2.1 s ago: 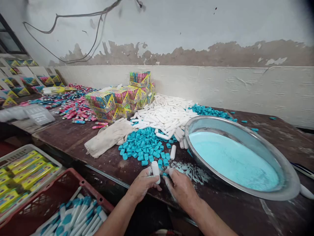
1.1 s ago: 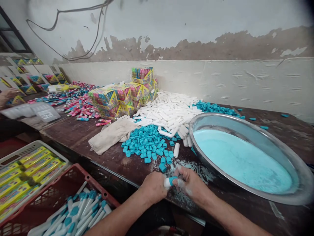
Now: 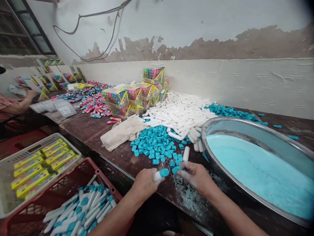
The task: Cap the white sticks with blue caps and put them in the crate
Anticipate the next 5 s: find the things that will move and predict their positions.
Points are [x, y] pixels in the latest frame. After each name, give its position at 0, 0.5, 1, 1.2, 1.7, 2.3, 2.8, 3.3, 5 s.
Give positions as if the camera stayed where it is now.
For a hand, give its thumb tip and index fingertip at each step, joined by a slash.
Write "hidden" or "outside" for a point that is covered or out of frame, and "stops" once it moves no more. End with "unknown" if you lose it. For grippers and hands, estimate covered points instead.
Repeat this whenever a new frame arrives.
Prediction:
white stick: [158, 176] [168, 185] [116, 193] [100, 195] hidden hidden hidden hidden hidden
blue cap: [164, 173] [173, 183] [119, 188] [103, 190] hidden hidden hidden hidden hidden
blue cap: [176, 170] [176, 181] hidden hidden hidden hidden hidden hidden hidden
white stick: [186, 154] [186, 154] [186, 154] [186, 154] [182, 158] [202, 182] [249, 165] hidden [239, 162]
left hand: [163, 178]/[157, 181] [172, 190]/[165, 188] unknown
right hand: [176, 172]/[178, 174] [177, 183]/[183, 188] [184, 174]/[183, 177] [190, 157]/[190, 158] [187, 165]/[184, 160] [207, 186]/[201, 178] [252, 169]/[250, 175] unknown

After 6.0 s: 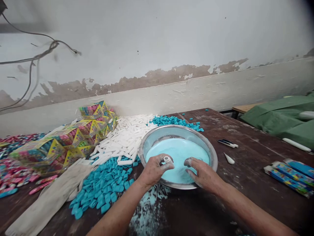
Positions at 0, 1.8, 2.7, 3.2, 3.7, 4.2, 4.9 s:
white stick: [167, 161] [97, 218] [98, 215] [98, 215] [107, 222] [116, 225] [114, 224]
blue cap: hidden hidden hidden hidden [120, 201] [122, 215] [120, 213]
left hand: [173, 167]/[175, 165] [97, 212]/[105, 216] [98, 213]/[104, 215] [99, 212]/[104, 216] [109, 217]/[114, 221] [122, 226]/[118, 234] [115, 224]/[112, 225]

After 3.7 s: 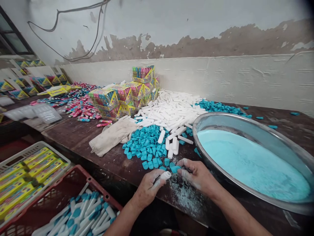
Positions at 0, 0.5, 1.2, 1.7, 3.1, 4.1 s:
white stick: [162, 179] [168, 185] [161, 181] [145, 174] [140, 173] [155, 183]
blue cap: [175, 169] [178, 182] [167, 176] [149, 167] [144, 166] [161, 178]
left hand: [166, 176]/[168, 181] [175, 190]/[168, 192] [163, 182]/[159, 180] [151, 172]/[150, 173] [147, 170]/[145, 174] [157, 183]/[155, 180]
right hand: [178, 170]/[176, 173] [179, 185]/[180, 187] [174, 171]/[174, 176] [171, 161]/[167, 163] [168, 149]/[166, 147] [171, 179]/[170, 178]

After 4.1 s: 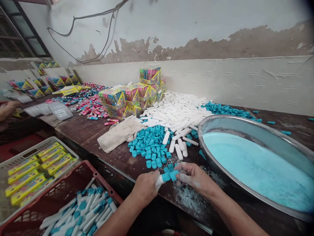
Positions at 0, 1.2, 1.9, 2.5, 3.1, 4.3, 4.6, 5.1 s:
white stick: [181, 145] [184, 145] [193, 151] [283, 174] hidden hidden [233, 155] [275, 166]
right hand: [176, 177]/[175, 176] [187, 151]/[185, 151] [189, 162]/[183, 159] [254, 173]/[250, 177] [227, 163]/[221, 164] unknown

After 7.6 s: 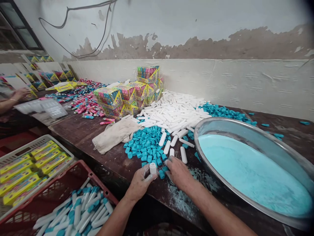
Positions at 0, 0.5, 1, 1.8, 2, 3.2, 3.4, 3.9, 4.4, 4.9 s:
white stick: [153, 170] [162, 173] [166, 177] [172, 189] [172, 191] [164, 186] [167, 187] [94, 214] hidden hidden
blue cap: [165, 169] [169, 170] [174, 173] [181, 188] [181, 190] [170, 184] [172, 185] [102, 206] hidden hidden
left hand: [157, 174]/[159, 173] [166, 176]/[166, 177] [171, 181]/[172, 180] [178, 197]/[171, 195] [174, 195]/[170, 194] [166, 189]/[162, 187] [165, 190]/[164, 188] [105, 213]/[102, 215] [147, 165]/[149, 163] [155, 167]/[155, 168]
right hand: [168, 171]/[166, 167] [171, 172]/[165, 166] [178, 176]/[172, 173] [183, 190]/[184, 191] [182, 193]/[186, 193] [175, 183]/[179, 185] [176, 185]/[180, 187] [176, 199]/[172, 188] [184, 194]/[181, 189] [178, 187]/[175, 183]

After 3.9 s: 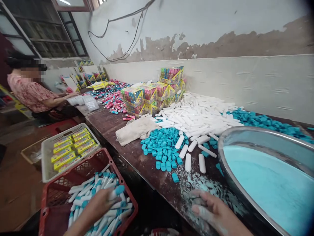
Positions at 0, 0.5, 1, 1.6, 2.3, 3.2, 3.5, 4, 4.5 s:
blue cap: hidden hidden hidden [190, 196] [234, 226] outside outside stops
white stick: [188, 163] [188, 163] [188, 163] [188, 163] [191, 163] [223, 205] [258, 186] [240, 171] hidden
left hand: [121, 197]/[118, 198] [162, 164]/[164, 162] [170, 167]/[170, 169] [188, 201]/[184, 189] [185, 165]/[189, 167] [223, 211]/[219, 211] [183, 187]/[185, 177] [181, 184]/[184, 177] [181, 184]/[184, 178]
right hand: [190, 206]/[187, 195] [201, 204]/[196, 199] [194, 195]/[190, 190] [192, 199]/[188, 201] [236, 227]/[229, 225] [248, 226]/[235, 220] [290, 202]/[277, 197] [246, 182]/[241, 179] [248, 184]/[242, 182]

